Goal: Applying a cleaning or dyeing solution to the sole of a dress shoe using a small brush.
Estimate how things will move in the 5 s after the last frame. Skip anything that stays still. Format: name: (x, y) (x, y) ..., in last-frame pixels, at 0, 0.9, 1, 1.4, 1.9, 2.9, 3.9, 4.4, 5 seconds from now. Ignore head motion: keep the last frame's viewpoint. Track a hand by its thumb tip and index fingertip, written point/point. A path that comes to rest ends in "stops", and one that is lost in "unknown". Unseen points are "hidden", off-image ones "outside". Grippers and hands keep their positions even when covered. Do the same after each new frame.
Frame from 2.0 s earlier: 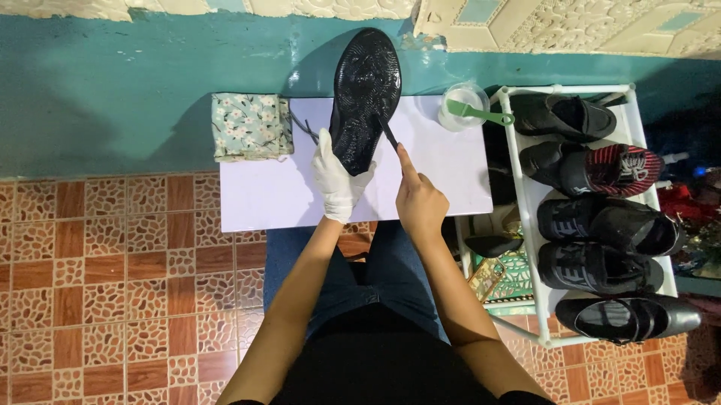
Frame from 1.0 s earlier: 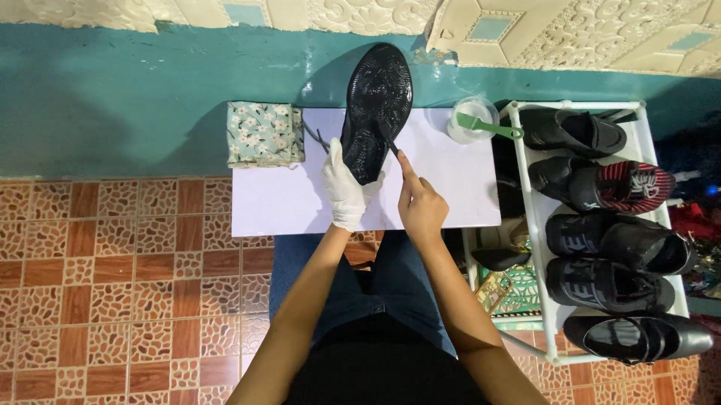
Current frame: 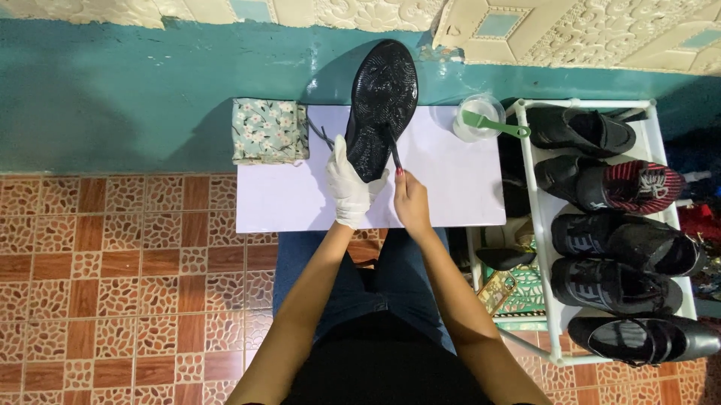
black and red striped sneaker: (382, 109) (370, 107) (368, 108) (365, 109) (365, 112) (360, 118) stops
black toothbrush: (394, 152) (400, 143) (386, 164) (391, 145) (393, 144) (392, 128) (403, 63) (413, 60) (360, 161)
left hand: (383, 173)/(338, 135) (378, 173)/(320, 124) (372, 171)/(319, 128) (368, 170)/(322, 132) (364, 170)/(328, 132) (338, 169)/(325, 129) stops
right hand: (404, 170)/(396, 189) (409, 152)/(405, 172) (393, 169)/(392, 188) (401, 152)/(399, 157) (399, 151)/(407, 158) (396, 133)/(402, 143) (412, 68)/(426, 100) (424, 61)/(439, 100) (373, 165)/(388, 176)

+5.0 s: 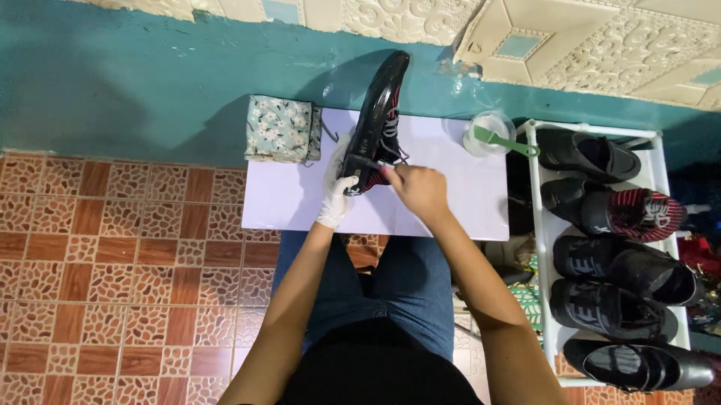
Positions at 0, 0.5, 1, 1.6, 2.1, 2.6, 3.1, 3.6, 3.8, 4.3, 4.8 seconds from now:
black and red striped sneaker: (376, 124) (378, 121) (377, 123) (377, 123) (376, 123) (376, 127) (376, 126) (375, 126) (374, 124) (362, 126) (357, 127)
black toothbrush: (375, 165) (384, 165) (374, 178) (367, 199) (371, 197) (372, 200) (378, 195) (389, 171) (377, 185) (471, 161) (472, 165)
left hand: (355, 171)/(343, 129) (351, 173)/(341, 136) (349, 169)/(344, 140) (338, 158)/(342, 134) (351, 156)/(341, 131) (352, 164)/(339, 136) (351, 163)/(341, 136) (348, 158)/(342, 136) (344, 154)/(343, 137) (326, 154)/(346, 149) (326, 154)/(348, 149)
right hand: (387, 171)/(401, 183) (391, 171)/(403, 184) (381, 185)/(394, 198) (376, 205)/(388, 213) (379, 201)/(396, 210) (379, 205)/(395, 208) (387, 197)/(401, 206) (399, 174)/(410, 188) (386, 188)/(400, 200) (469, 181)/(480, 170) (476, 181)/(481, 173)

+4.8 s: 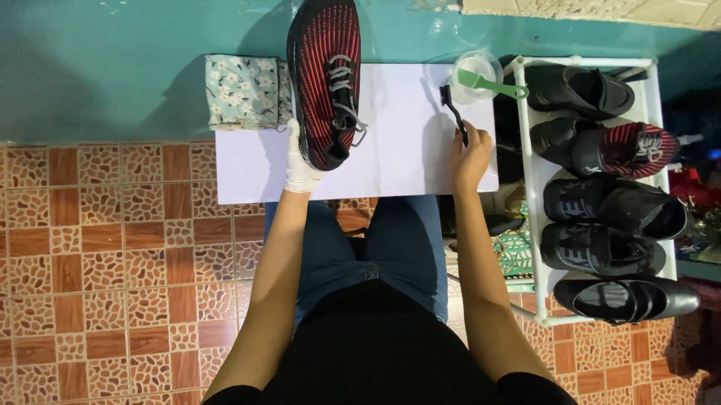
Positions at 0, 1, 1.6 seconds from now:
black toothbrush: (455, 114) (490, 74) (487, 76)
right hand: (460, 131)/(465, 123) (511, 72)/(498, 65) (516, 92)/(505, 81)

